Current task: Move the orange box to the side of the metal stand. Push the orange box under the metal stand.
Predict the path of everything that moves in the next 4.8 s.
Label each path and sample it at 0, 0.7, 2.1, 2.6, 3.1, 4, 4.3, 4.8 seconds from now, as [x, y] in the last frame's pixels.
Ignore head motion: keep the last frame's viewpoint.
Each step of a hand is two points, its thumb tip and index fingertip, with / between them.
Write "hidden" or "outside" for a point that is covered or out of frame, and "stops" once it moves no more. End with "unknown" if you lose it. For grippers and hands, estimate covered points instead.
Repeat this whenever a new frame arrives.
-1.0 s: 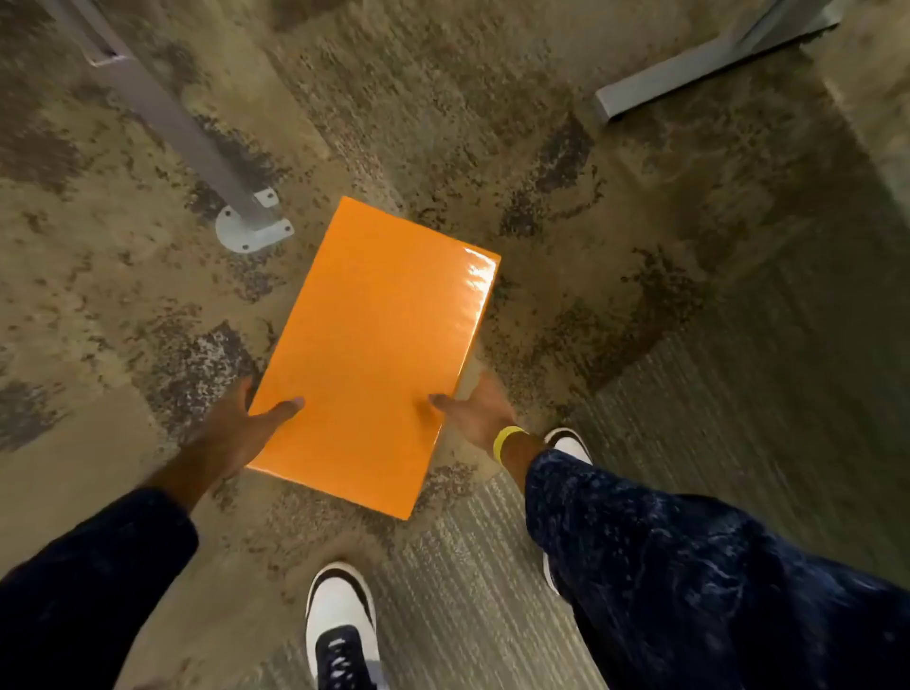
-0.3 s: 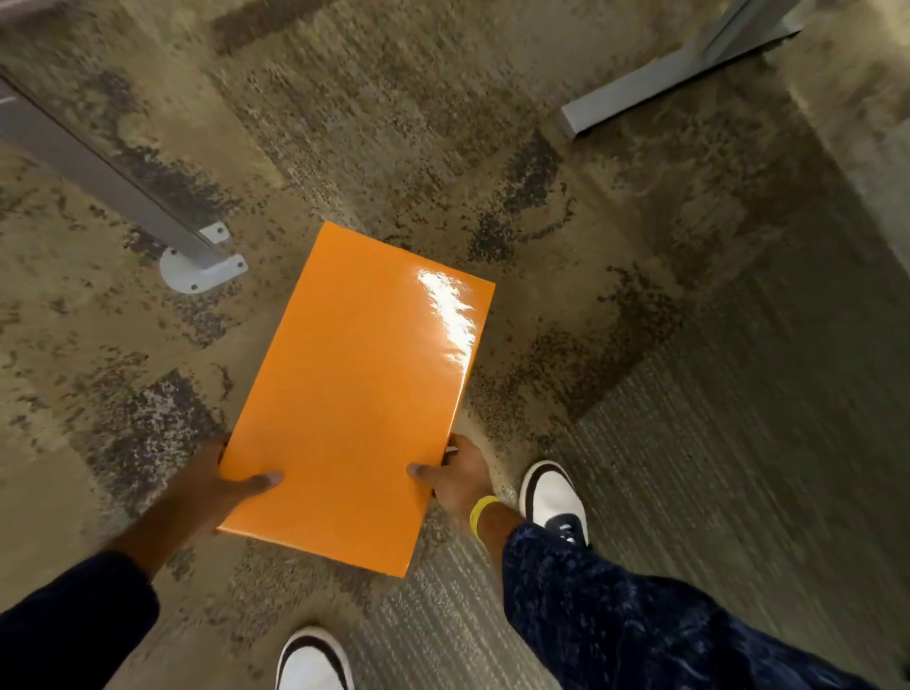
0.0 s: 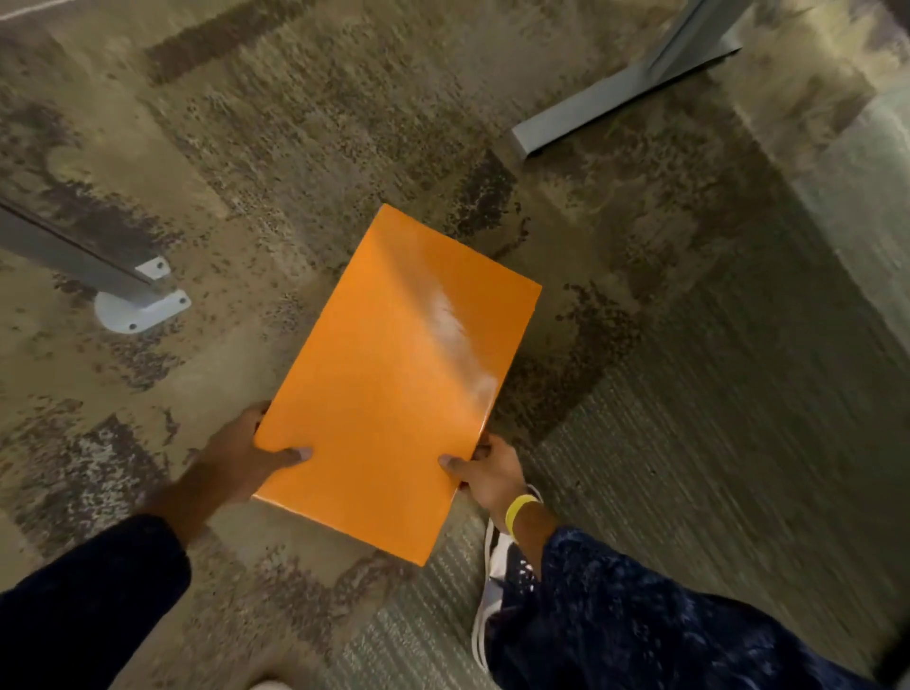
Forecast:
orange box: [401, 381] [592, 251] [613, 236] [613, 236] [609, 238] [620, 186] [628, 164] [632, 173]
left hand: [314, 452]/[288, 412] [499, 257]/[501, 211] [573, 276]/[558, 195] [554, 246]/[568, 181] [521, 266]/[544, 221] [552, 198]/[549, 160] [556, 168]/[556, 125] [559, 169]/[559, 125]
right hand: [439, 458]/[461, 443] [605, 320]/[604, 319] [598, 321]/[645, 276] [604, 289]/[669, 275] [567, 297]/[631, 296] [587, 248]/[642, 261] [597, 215]/[650, 233] [596, 221]/[649, 243]

